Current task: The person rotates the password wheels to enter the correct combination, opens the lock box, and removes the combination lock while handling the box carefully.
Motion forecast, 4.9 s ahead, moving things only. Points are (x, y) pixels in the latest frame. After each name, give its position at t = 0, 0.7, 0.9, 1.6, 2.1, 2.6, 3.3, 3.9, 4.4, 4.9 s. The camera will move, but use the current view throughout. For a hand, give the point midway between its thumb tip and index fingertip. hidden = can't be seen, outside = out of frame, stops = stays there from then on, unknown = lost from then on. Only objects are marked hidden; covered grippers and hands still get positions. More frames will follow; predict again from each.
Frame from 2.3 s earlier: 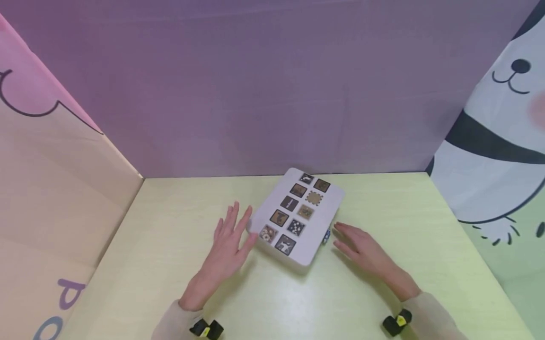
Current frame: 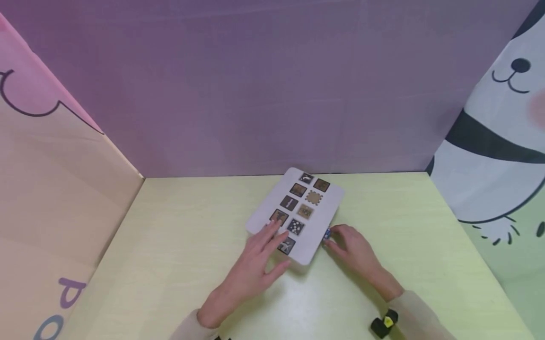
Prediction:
left hand: (290, 248) (309, 267) (313, 271) (328, 280) (334, 283) (336, 276) (336, 253) (339, 248) stops

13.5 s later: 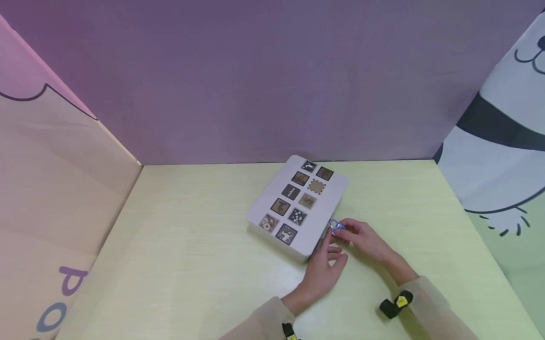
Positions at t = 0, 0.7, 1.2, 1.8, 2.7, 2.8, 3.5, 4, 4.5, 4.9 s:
right hand: (336, 232) (340, 226) (343, 223) (341, 225) (340, 231) stops

